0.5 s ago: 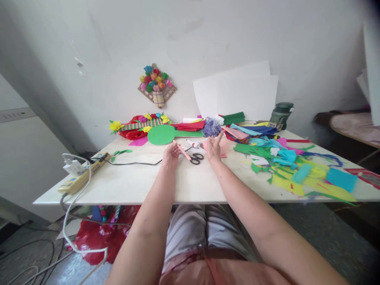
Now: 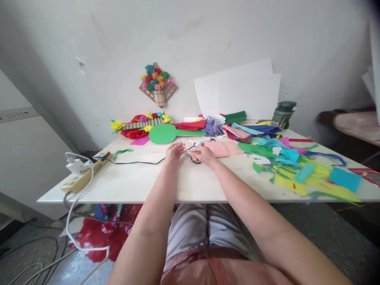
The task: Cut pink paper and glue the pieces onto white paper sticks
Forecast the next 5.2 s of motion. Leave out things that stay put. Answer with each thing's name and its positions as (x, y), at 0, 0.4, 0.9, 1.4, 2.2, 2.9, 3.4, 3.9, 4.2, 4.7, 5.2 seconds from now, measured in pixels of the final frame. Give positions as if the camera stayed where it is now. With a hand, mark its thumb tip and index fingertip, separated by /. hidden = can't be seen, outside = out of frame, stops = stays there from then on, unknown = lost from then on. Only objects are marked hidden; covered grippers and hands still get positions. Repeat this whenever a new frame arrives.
black-handled scissors: (194, 159) (194, 159) (194, 159) (194, 159) (194, 159) (194, 159) (192, 157) (192, 157) (193, 155) (195, 152) (194, 147)
narrow pink paper strip: (188, 151) (187, 151) (186, 150) (186, 149) (185, 148) (180, 145) (178, 147) (178, 143) (179, 143) (175, 142) (174, 143)
right hand: (189, 153)/(189, 155) (190, 154)/(191, 154) (190, 152)/(191, 156) (192, 146)/(193, 156) (192, 147)/(192, 154) (194, 149)/(192, 154) (195, 156)/(196, 155) (197, 158)/(192, 154) (199, 155)/(194, 151) (198, 154)/(198, 150) (197, 152)/(197, 148)

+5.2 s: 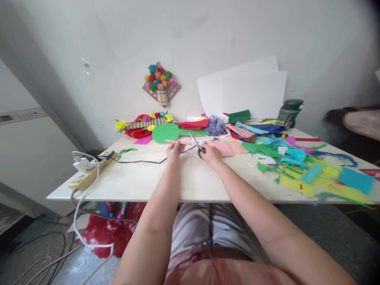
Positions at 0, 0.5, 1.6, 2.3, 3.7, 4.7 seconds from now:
black-handled scissors: (198, 146) (195, 147) (192, 153) stops
right hand: (200, 151)/(201, 148) (194, 154)/(196, 150) (194, 161)/(195, 154) stops

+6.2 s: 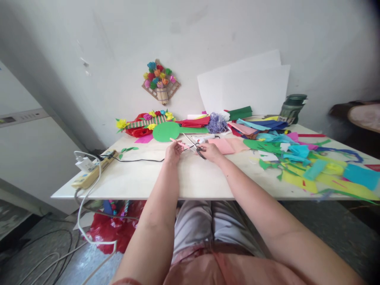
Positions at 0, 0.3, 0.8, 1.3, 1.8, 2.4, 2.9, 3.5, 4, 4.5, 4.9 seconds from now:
left hand: (177, 141)/(181, 141) (181, 139)/(186, 140) (191, 143)/(193, 144) (188, 142)/(190, 144) (181, 141)/(184, 139) stops
right hand: (195, 153)/(195, 149) (194, 149)/(196, 144) stops

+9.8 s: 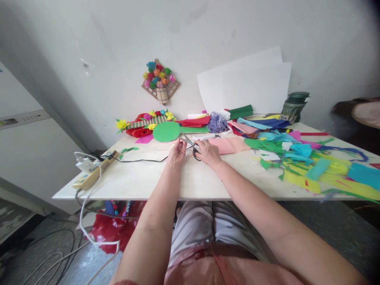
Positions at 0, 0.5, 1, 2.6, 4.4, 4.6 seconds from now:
right hand: (193, 151)/(195, 143) (193, 151)/(195, 142) (196, 148)/(198, 142) (191, 150)/(194, 154) unknown

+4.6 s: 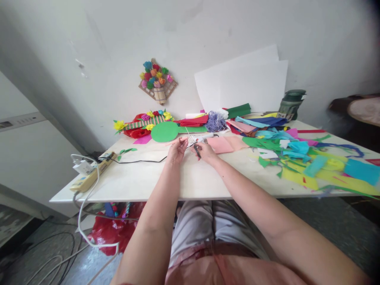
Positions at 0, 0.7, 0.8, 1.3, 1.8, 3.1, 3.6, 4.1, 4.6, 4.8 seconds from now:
left hand: (180, 139)/(181, 138) (192, 144)/(192, 143) (190, 142)/(191, 142) (183, 138)/(183, 137) (184, 136)/(185, 135) (191, 140)/(191, 141) stops
right hand: (189, 148)/(190, 148) (192, 149)/(194, 145) (192, 150)/(194, 145) (189, 151)/(191, 146) (191, 150)/(193, 145) (198, 151)/(197, 142) (201, 150)/(197, 142) (199, 149)/(198, 143) (198, 150)/(199, 145) (197, 152)/(198, 146)

